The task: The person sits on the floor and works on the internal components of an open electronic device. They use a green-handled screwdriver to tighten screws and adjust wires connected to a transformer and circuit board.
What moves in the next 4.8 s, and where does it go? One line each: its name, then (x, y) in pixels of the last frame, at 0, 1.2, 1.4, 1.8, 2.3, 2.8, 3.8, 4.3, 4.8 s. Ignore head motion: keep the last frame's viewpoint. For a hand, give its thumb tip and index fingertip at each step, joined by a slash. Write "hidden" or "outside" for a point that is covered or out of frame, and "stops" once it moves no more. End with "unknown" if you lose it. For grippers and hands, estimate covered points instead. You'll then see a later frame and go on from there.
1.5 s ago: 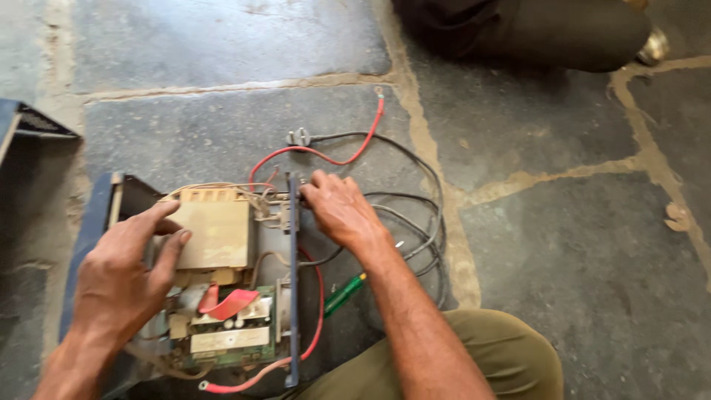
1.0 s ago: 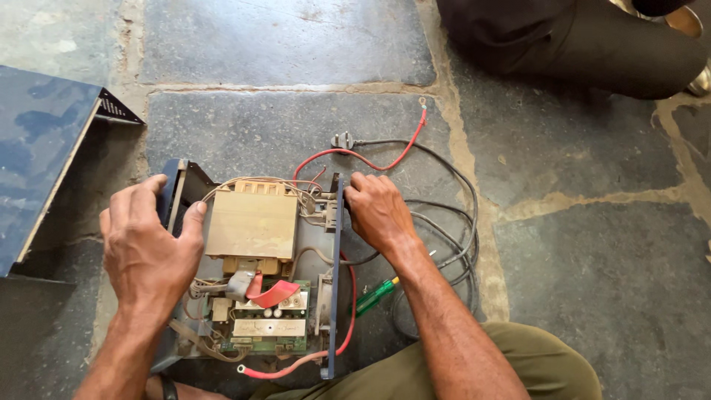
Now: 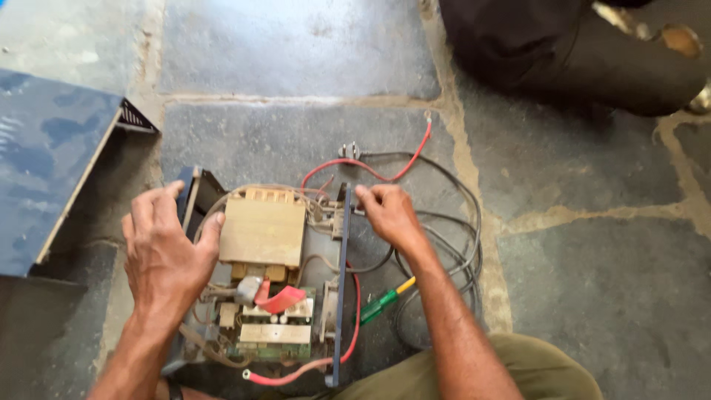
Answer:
glass fuse with black cap: (358, 208) (342, 206) (338, 212) (334, 212) (333, 210) (331, 210) (345, 161) (317, 175) (330, 168)
left hand: (219, 221)/(178, 185) (208, 222)/(166, 182) (208, 224)/(166, 184) (206, 227)/(164, 188) (203, 226)/(161, 187) (204, 226)/(161, 185) (218, 216)/(189, 180) (227, 219)/(198, 181) (227, 220)/(199, 180)
right hand: (356, 190)/(366, 207) (350, 190)/(346, 203) (333, 202)/(333, 208) (333, 201)/(334, 208) (332, 198)/(329, 207) (331, 206)/(330, 200) (346, 172)/(351, 151) (328, 196)/(337, 172) (337, 191)/(352, 161)

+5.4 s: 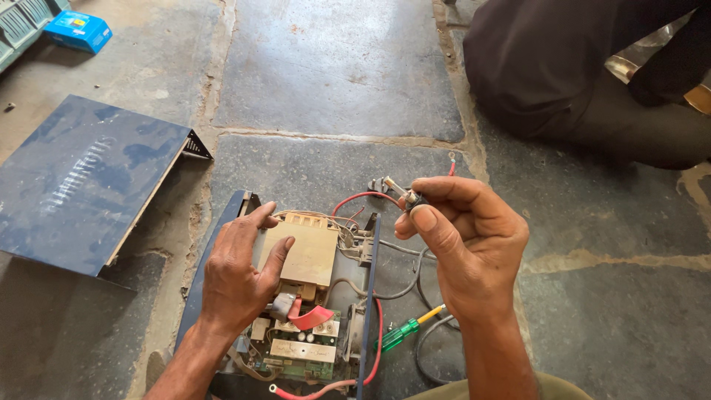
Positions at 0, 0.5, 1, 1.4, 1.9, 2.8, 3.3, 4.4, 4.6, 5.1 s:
glass fuse with black cap: (403, 193) (406, 178) (378, 237) (372, 237) (381, 237) (395, 236) hidden hidden hidden hidden
left hand: (289, 241)/(269, 204) (272, 233)/(241, 196) (252, 247)/(203, 205) (253, 249)/(204, 206) (263, 248)/(213, 206) (272, 250)/(221, 209) stops
right hand: (422, 212)/(424, 185) (420, 192)/(417, 176) (382, 236)/(386, 231) (373, 240)/(374, 225) (382, 236)/(384, 237) (387, 239)/(385, 237) (389, 226)/(380, 238) (392, 224)/(384, 238) (388, 228)/(380, 232) (392, 221)/(385, 240)

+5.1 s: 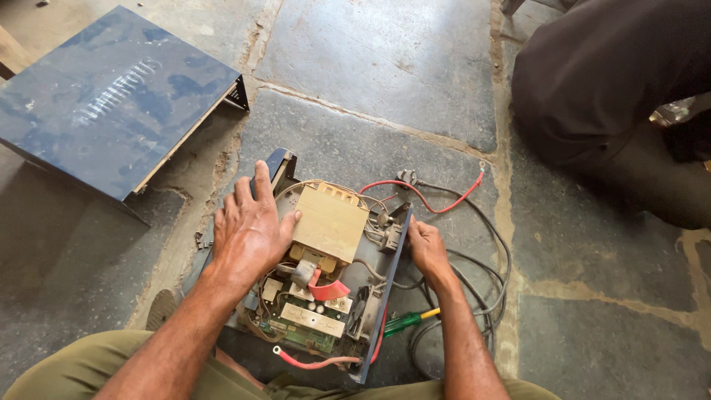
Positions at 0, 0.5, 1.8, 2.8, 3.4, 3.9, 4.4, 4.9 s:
right hand: (410, 216)/(397, 233) (409, 223)/(402, 235) (410, 232)/(401, 235) (400, 231)/(399, 230) (400, 228)/(398, 230) (419, 200)/(417, 193) (379, 227)/(378, 220) (374, 219)/(387, 214)

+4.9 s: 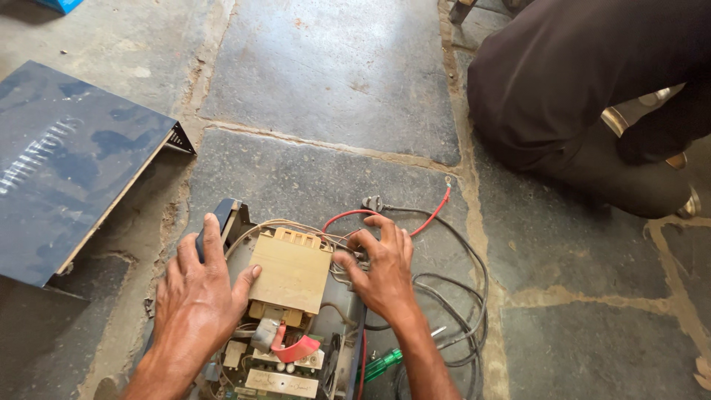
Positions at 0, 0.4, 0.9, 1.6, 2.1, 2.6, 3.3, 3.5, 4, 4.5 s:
thin beige wires: (300, 224) (301, 222) (300, 217) (321, 219) (330, 225) (328, 229) (276, 218) (282, 217) (291, 218) (291, 218)
left hand: (256, 271)/(205, 215) (259, 268)/(209, 211) (259, 266)/(211, 208) (313, 236)/(319, 198) (327, 230)/(328, 212) (316, 226)/(318, 217) (333, 238)/(341, 224) (335, 234)/(344, 220) (348, 253)/(351, 236) (344, 261)/(348, 242)
right hand: (340, 257)/(354, 248) (333, 253)/(351, 249) (343, 234)/(347, 234) (360, 241)/(355, 241) (370, 233)/(364, 225) (368, 252)/(369, 243) (371, 237)/(371, 229) (374, 224)/(374, 219) (379, 245)/(379, 241) (372, 248)/(375, 237)

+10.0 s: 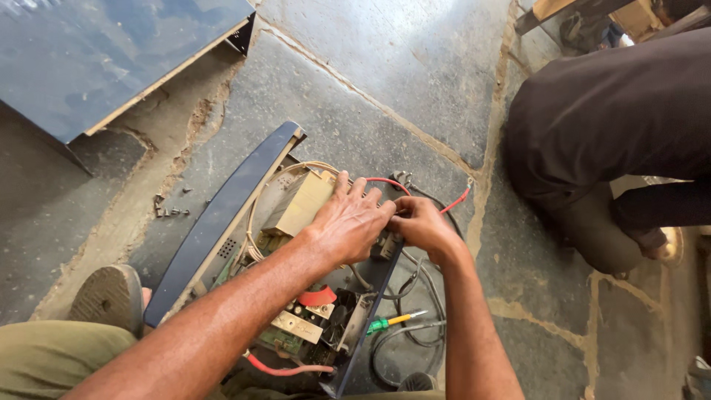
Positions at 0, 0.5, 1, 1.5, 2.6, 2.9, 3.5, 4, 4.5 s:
left hand: (361, 237)/(379, 210) (362, 237)/(382, 212) (365, 237)/(361, 231) (365, 239)/(357, 232) (363, 239)/(355, 233) (357, 233)/(360, 229) (352, 243)/(367, 228) (354, 244)/(357, 238) (348, 247)/(359, 236)
right hand: (385, 220)/(383, 217) (393, 217)/(398, 202) (391, 222)/(387, 215) (385, 229)/(384, 216) (385, 226)/(381, 214) (385, 217)/(386, 202) (384, 222)/(384, 214) stops

